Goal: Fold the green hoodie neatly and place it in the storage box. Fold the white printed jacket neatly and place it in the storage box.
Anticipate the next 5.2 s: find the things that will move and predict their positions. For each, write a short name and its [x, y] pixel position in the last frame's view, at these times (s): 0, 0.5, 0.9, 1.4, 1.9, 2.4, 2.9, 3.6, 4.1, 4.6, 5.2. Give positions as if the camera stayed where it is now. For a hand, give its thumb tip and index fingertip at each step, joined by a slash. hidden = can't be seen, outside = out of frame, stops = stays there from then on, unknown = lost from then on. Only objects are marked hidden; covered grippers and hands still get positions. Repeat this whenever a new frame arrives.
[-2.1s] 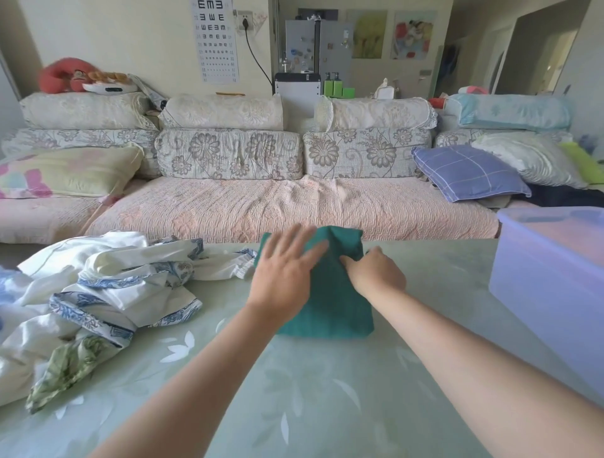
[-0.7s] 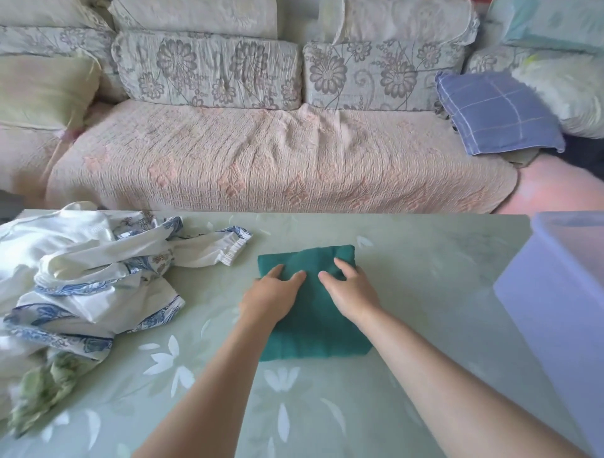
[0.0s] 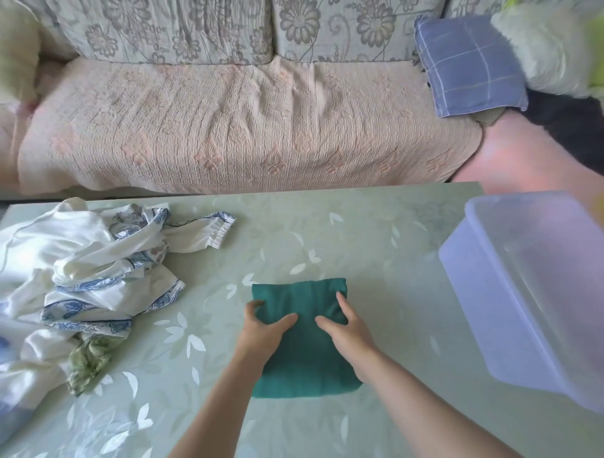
folded green hoodie: [304, 337] [496, 248] outside [583, 325] [551, 329] [537, 332] [559, 332] [528, 284] [532, 281] [542, 275] [542, 275]
left hand: [296, 313]/[265, 301] [484, 245]/[439, 205] outside [575, 314]/[527, 283] [568, 335]/[557, 291] [545, 329]/[523, 290] [512, 278]/[520, 226] [509, 273]/[508, 227] [510, 284]/[498, 234] [479, 242]/[461, 223] [180, 263]/[184, 246]
right hand: [318, 317]/[338, 288] [534, 248]/[560, 195] outside outside/[603, 275] [571, 334]/[566, 289] [571, 338]/[546, 290] [567, 379]/[528, 303] [530, 332]/[511, 270] [534, 323]/[510, 272] [525, 256]/[512, 241] [210, 263]/[207, 239]

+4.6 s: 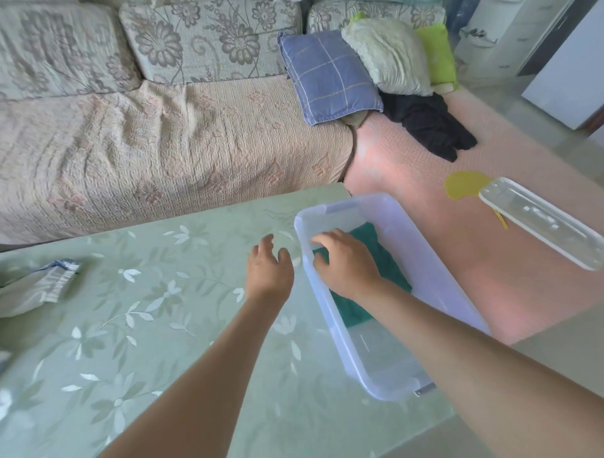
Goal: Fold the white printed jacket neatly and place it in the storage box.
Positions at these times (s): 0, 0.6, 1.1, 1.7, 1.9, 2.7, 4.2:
white jacket with blue print: [36, 289] [36, 289] outside [5, 341] [48, 343] [109, 358] [167, 347]
left hand: [278, 251]/[269, 234] outside outside outside outside/[25, 410] outside/[20, 403] [55, 370]/[67, 362]
right hand: [319, 256]/[314, 242] outside outside [21, 336]/[9, 348] [71, 374]/[60, 376] [77, 419]/[68, 384] [160, 353]/[146, 315]

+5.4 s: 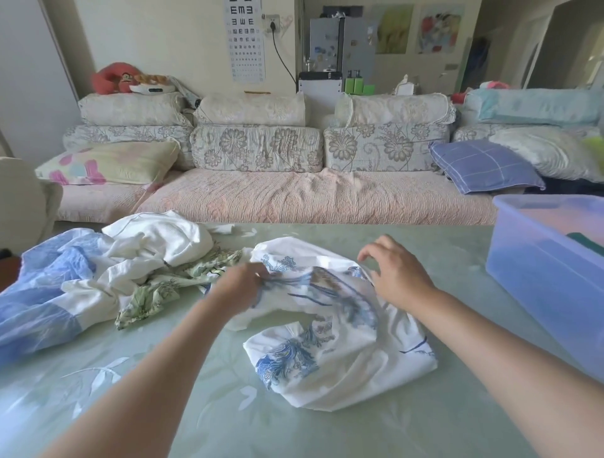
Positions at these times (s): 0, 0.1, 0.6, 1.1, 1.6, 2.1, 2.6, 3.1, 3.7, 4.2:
white jacket with blue print: [330, 323] [328, 322] [308, 309] [314, 295] [309, 270] [301, 278] [277, 285] [247, 301] [263, 287] [356, 333]
left hand: [253, 281]/[266, 284] [223, 259]/[235, 259] [294, 355]/[310, 332] [283, 257]/[282, 270] [250, 230]/[246, 223] [290, 292]/[283, 290] [171, 283]/[166, 270] [221, 274]/[226, 273] [210, 244]/[217, 244] [344, 271]/[345, 273]
right hand: [376, 270]/[361, 264] [360, 289]/[356, 287] [337, 315]/[327, 317] [353, 297]/[363, 285] [351, 227]/[358, 211] [354, 244]/[359, 255] [335, 245]/[332, 250] [282, 283]/[280, 255] [333, 246]/[322, 249] [479, 312]/[485, 315]

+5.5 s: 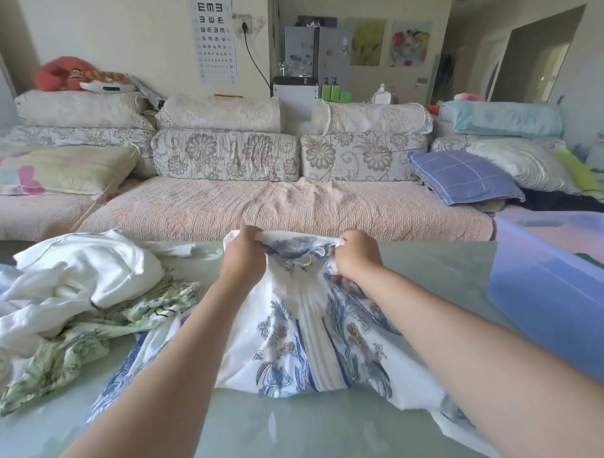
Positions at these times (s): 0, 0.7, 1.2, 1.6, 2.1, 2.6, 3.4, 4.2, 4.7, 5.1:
white jacket with blue print: [311, 326] [287, 318] [285, 303] [295, 295] [306, 289] [297, 295] [297, 312] [296, 342] [314, 370] [327, 378]
left hand: [251, 242]/[257, 231] [293, 321]/[281, 301] [241, 293]/[238, 300] [281, 305]/[276, 262] [301, 299]/[295, 308] [288, 264]/[285, 271] [254, 363]/[254, 328] [200, 354]/[234, 339] outside/[325, 415] outside/[320, 439]
right hand: [351, 251]/[340, 254] [303, 341]/[292, 298] [346, 291]/[354, 295] [341, 278]/[335, 268] [320, 297]/[322, 298] [326, 239]/[327, 255] [282, 369]/[295, 308] [381, 354]/[345, 343] [389, 455]/[356, 373] [419, 429]/[430, 444]

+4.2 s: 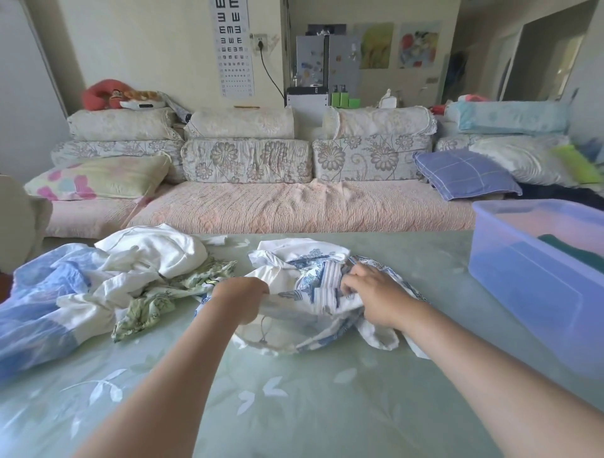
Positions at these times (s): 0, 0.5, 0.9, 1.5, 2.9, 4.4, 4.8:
white jacket with blue print: [311, 293] [324, 309] [333, 315] [333, 337] [328, 324] [335, 312] [332, 309]
left hand: [246, 299]/[267, 293] [338, 376]/[332, 340] [309, 365]/[329, 357] [395, 304]/[401, 305] [327, 269]/[341, 257] [249, 275]/[246, 283] [246, 280]/[233, 278]
right hand: [372, 301]/[347, 294] [376, 362]/[355, 315] [399, 349]/[403, 353] [429, 301]/[442, 310] [382, 273]/[368, 264] [277, 270]/[259, 264] [278, 242]/[278, 243]

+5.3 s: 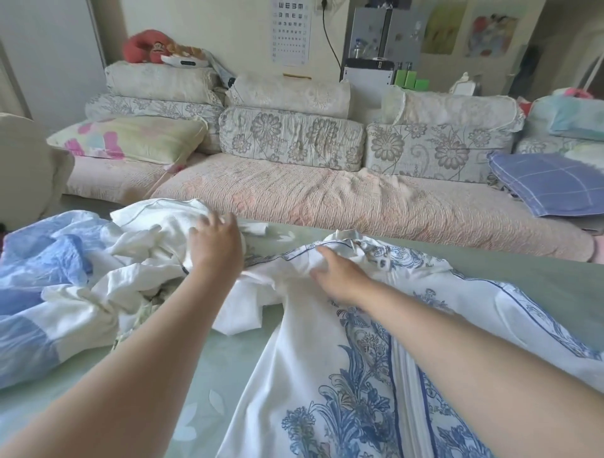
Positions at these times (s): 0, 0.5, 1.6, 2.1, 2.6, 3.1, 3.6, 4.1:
white jacket with blue print: [396, 354] [401, 360] [442, 415] [449, 436] [450, 455] outside outside outside
left hand: [227, 241]/[228, 219] [274, 310]/[284, 277] outside/[298, 442] outside outside outside outside outside
right hand: [312, 267]/[317, 243] [327, 315]/[328, 282] outside outside/[363, 457] outside outside outside outside

